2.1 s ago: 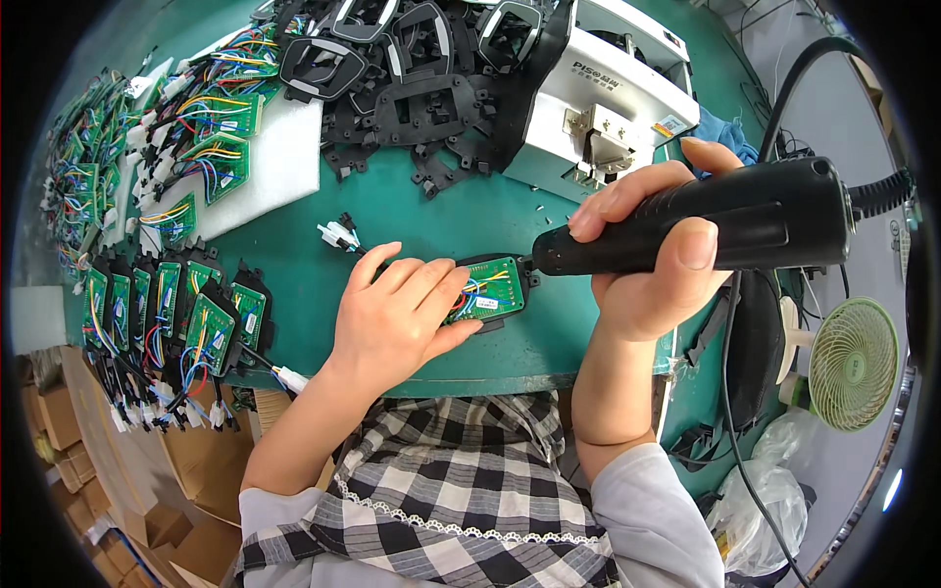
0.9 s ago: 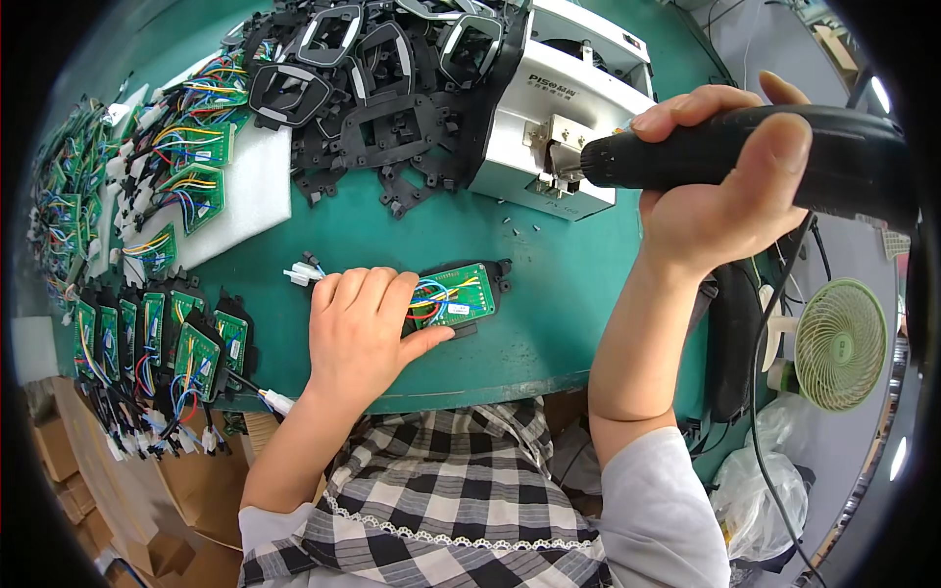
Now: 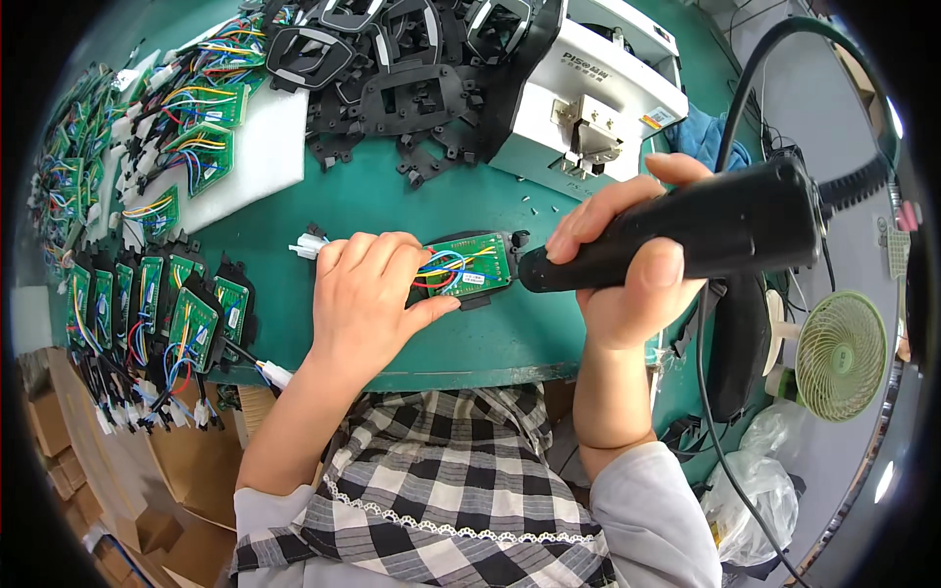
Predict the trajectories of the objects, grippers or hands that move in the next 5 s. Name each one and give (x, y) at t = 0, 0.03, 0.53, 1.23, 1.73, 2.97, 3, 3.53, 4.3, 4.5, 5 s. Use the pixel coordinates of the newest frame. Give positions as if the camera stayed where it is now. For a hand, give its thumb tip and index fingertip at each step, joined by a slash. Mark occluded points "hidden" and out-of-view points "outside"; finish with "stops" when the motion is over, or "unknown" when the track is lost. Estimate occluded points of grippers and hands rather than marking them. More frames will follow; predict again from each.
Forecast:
black electric screwdriver: (676, 235) (676, 239) (659, 294) (766, 141) (589, 137) (754, 131) (754, 134) (558, 214) (488, 266) (476, 255) (456, 260)
left hand: (450, 305)/(420, 262) (451, 305)/(421, 261) (448, 307)/(424, 264) (454, 313)/(436, 266) (448, 313)/(439, 268) (435, 288)/(432, 270) (434, 287)/(432, 269) (431, 282)/(440, 267) (428, 279)/(429, 270) stops
right hand: (658, 250)/(657, 147) (653, 258)/(655, 150) (573, 359)/(629, 192) (799, 90)/(775, 75) (568, 132)/(562, 64) (783, 84)/(750, 55) (787, 89)/(746, 53) (522, 243)/(524, 128) (454, 376)/(416, 173) (431, 377)/(386, 198) (416, 404)/(377, 227)

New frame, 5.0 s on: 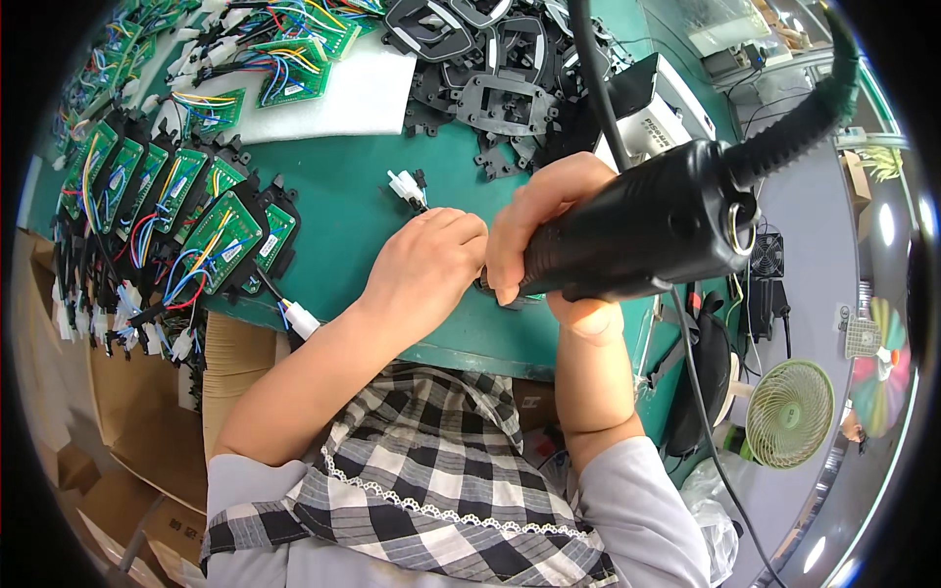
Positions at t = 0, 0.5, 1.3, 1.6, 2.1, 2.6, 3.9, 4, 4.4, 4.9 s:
black electric screwdriver: (625, 235) (646, 219) (682, 242) (675, 247) (678, 254) (685, 256) (683, 256) (685, 258) (758, 260) (776, 226)
green circuit board in black frame: (510, 275) (517, 282) (124, 182) (168, 193) stops
black plastic frame with silver trim: (429, 26) (429, 26) (429, 26) (429, 26) (445, 18) (495, 248) (507, 258) stops
green circuit board with colored wires: (294, 72) (294, 72) (294, 72) (294, 72) (294, 72) (294, 72) (496, 223) (487, 236) (484, 257) (476, 240)
left hand: (479, 265)/(481, 256) (481, 276)/(491, 251) (180, 205)/(132, 149) (469, 153)/(453, 122) (483, 39)/(435, 21) (478, 227)/(497, 201) (476, 191)/(483, 176) (482, 228)/(484, 206) (478, 291)/(492, 236) (465, 275)/(465, 216)
right hand: (589, 333)/(522, 195) (660, 276)/(592, 168) (748, 236)/(716, 211) (742, 240)/(712, 213) (740, 248)/(711, 219) (746, 256)/(719, 225) (745, 256)/(718, 225) (747, 259)/(721, 228) (803, 267)/(786, 221) (802, 202)/(789, 185)

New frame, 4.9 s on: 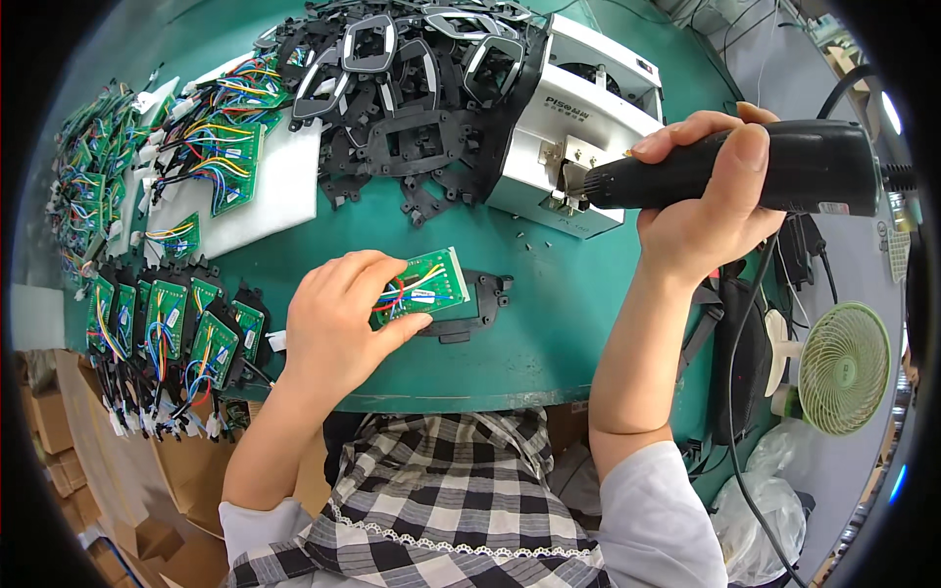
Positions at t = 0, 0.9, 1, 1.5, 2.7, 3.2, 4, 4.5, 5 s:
black electric screwdriver: (728, 171) (629, 206) (634, 207) (604, 204) (670, 224) (622, 266) (721, 155) (715, 191) (500, 160)
green circuit board with colored wires: (422, 285) (461, 303) (461, 302) (459, 301) (461, 295) (459, 295) (466, 301) (471, 305) (474, 305)
left hand: (416, 323)/(395, 270) (451, 336)/(443, 284) (452, 336)/(444, 284) (452, 337)/(444, 286) (429, 336)/(418, 277) (426, 338)/(417, 278) (431, 337)/(428, 292) (437, 338)/(436, 297) (440, 339)/(442, 298)
right hand: (746, 122)/(736, 104) (604, 197)/(609, 135) (611, 197)/(614, 135) (554, 211)/(570, 143) (696, 211)/(671, 139) (588, 299)/(592, 191) (745, 103)/(727, 78) (760, 143)/(724, 100) (431, 162)/(465, 107)

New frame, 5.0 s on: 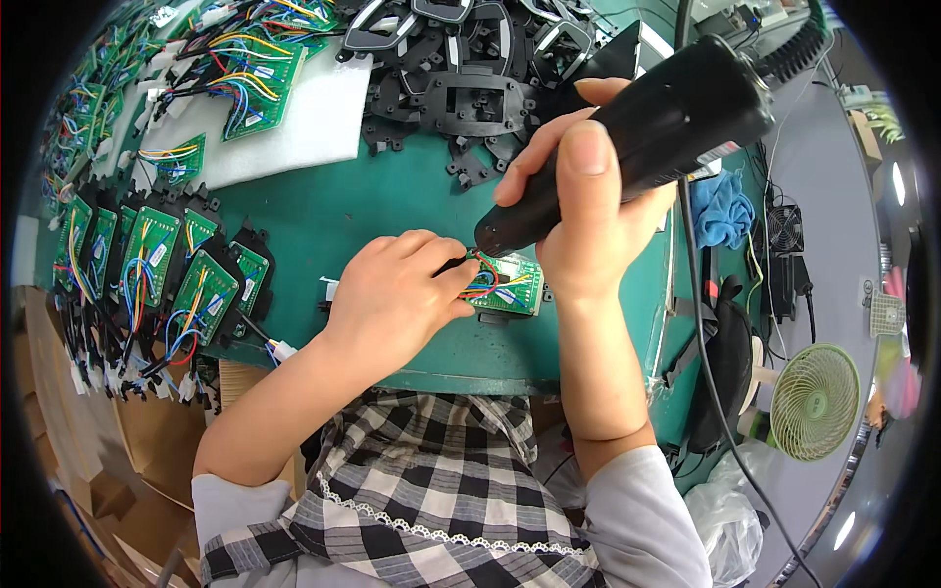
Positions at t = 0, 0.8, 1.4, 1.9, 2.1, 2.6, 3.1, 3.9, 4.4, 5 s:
black electric screwdriver: (625, 147) (796, 200) (664, 214) (616, 233) (607, 230) (677, 224) (670, 223) (677, 233) (701, 244) (695, 242)
black plastic frame with silver trim: (498, 285) (481, 287) (495, 283) (497, 300) (500, 297) (368, 163) (141, 217) stops
green circuit board with colored wires: (498, 282) (482, 284) (493, 280) (492, 293) (495, 292) (363, 161) (139, 214) stops
black plastic frame with silver trim: (381, 22) (381, 22) (381, 22) (381, 22) (381, 22) (381, 22) (381, 22) (404, 42) (475, 278) (483, 287)
left hand: (459, 314)/(471, 270) (453, 295)/(462, 268) (454, 284)/(464, 268) (446, 284)/(457, 271) (451, 283)/(460, 270) (299, 237)/(256, 171) (132, 233)/(99, 180) (361, 65)/(382, 47) (503, 263)/(504, 239) (169, 166)/(172, 134)
right hand: (582, 128)/(580, 83) (846, 172)/(813, 140) (699, 222)/(636, 122) (534, 307)/(533, 164) (575, 279)/(548, 147) (756, 208)/(708, 152) (741, 205)/(699, 161) (739, 215)/(700, 172) (767, 246)/(745, 187) (764, 240)/(735, 183)

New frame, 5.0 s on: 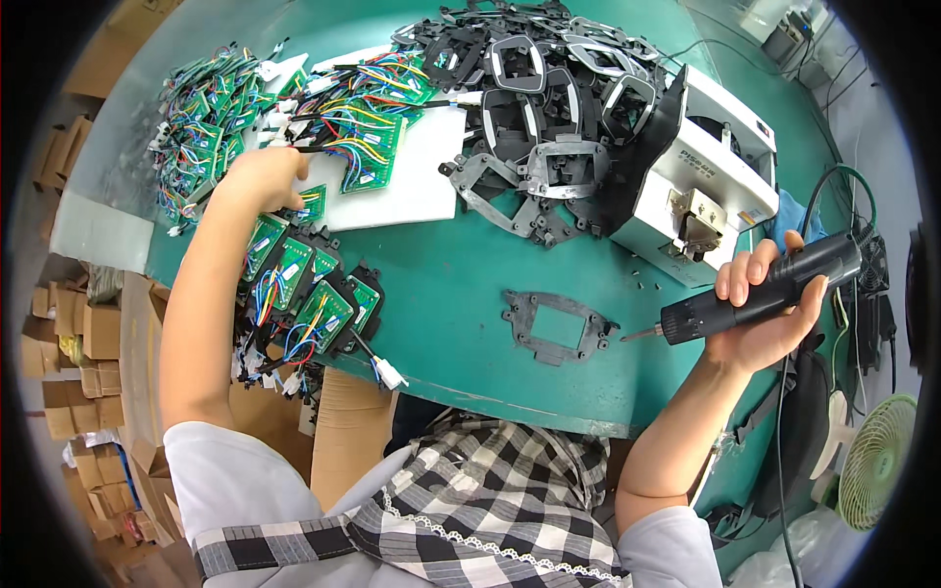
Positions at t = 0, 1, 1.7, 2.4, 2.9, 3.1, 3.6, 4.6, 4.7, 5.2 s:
black electric screwdriver: (757, 291) (768, 288) (826, 256) (764, 294) (736, 293) (737, 288) (829, 244) (733, 333) (728, 340) (804, 311)
green circuit board with colored wires: (306, 204) (556, 319) (564, 326) (569, 331) stops
left hand: (291, 205)/(293, 178) (549, 319)/(545, 281) (548, 360)/(543, 312) (543, 362)/(549, 322) (542, 362)/(549, 319) (542, 364)/(550, 319) (532, 359)/(544, 302) (530, 355)/(531, 306) (530, 354)/(533, 307) (530, 351)/(541, 314)
right hand: (825, 284)/(792, 225) (829, 285)/(797, 229) (836, 212)/(835, 187) (769, 286)/(763, 224) (692, 311)/(704, 225) (712, 303)/(717, 220) (857, 212)/(839, 170) (724, 347)/(735, 260) (711, 363)/(727, 269) (857, 319)/(829, 232)

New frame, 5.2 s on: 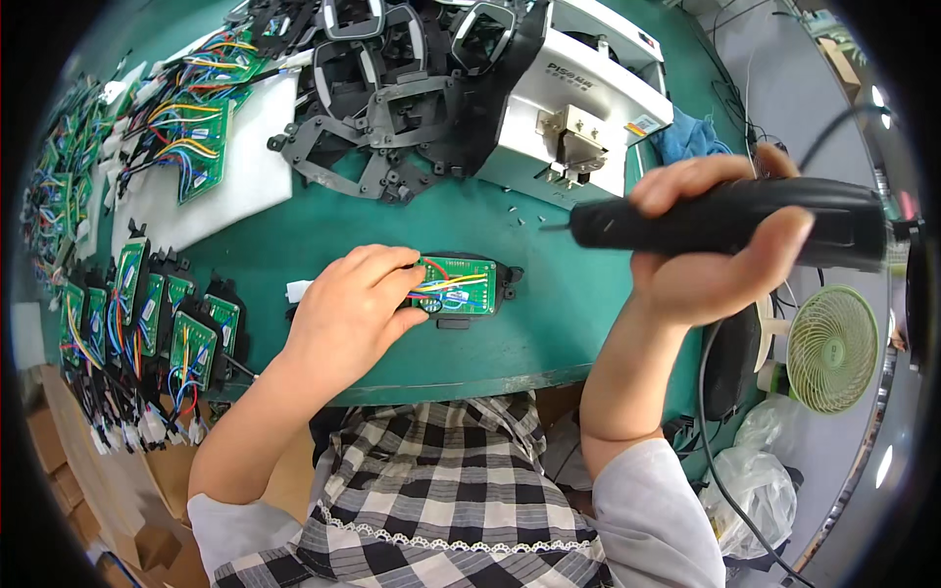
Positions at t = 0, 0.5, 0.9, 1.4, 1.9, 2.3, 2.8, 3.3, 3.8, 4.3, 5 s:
black electric screwdriver: (728, 220) (717, 148) (563, 139) (540, 140) (745, 141) (645, 220) (517, 226) (645, 219) (640, 196) (641, 204) (692, 237)
black plastic frame with silver trim: (454, 290) (458, 293) (462, 292) (461, 297) (461, 295) (455, 295) (452, 311) (457, 303) (99, 308) (69, 330) (69, 330)
green circuit board with colored wires: (453, 287) (457, 290) (460, 289) (459, 294) (462, 292) (454, 292) (448, 308) (453, 300) (97, 306) (68, 329) (68, 329)
left hand: (415, 320)/(415, 277) (422, 324)/(423, 281) (423, 322)/(427, 282) (424, 322)/(426, 281) (421, 303)/(414, 285) (424, 288)/(417, 277) (418, 282)/(418, 273) (439, 296)/(445, 251) (108, 312)/(77, 304) (357, 152)/(326, 131) (469, 290)/(466, 282)
right hand: (804, 226)/(743, 135) (772, 116)/(711, 64) (508, 149)/(509, 76) (465, 186)/(471, 96) (784, 101)/(741, 69) (730, 230)/(631, 103) (438, 313)/(453, 150) (756, 195)/(659, 98) (734, 167)/(665, 107) (725, 176)/(660, 118) (772, 235)/(726, 156)

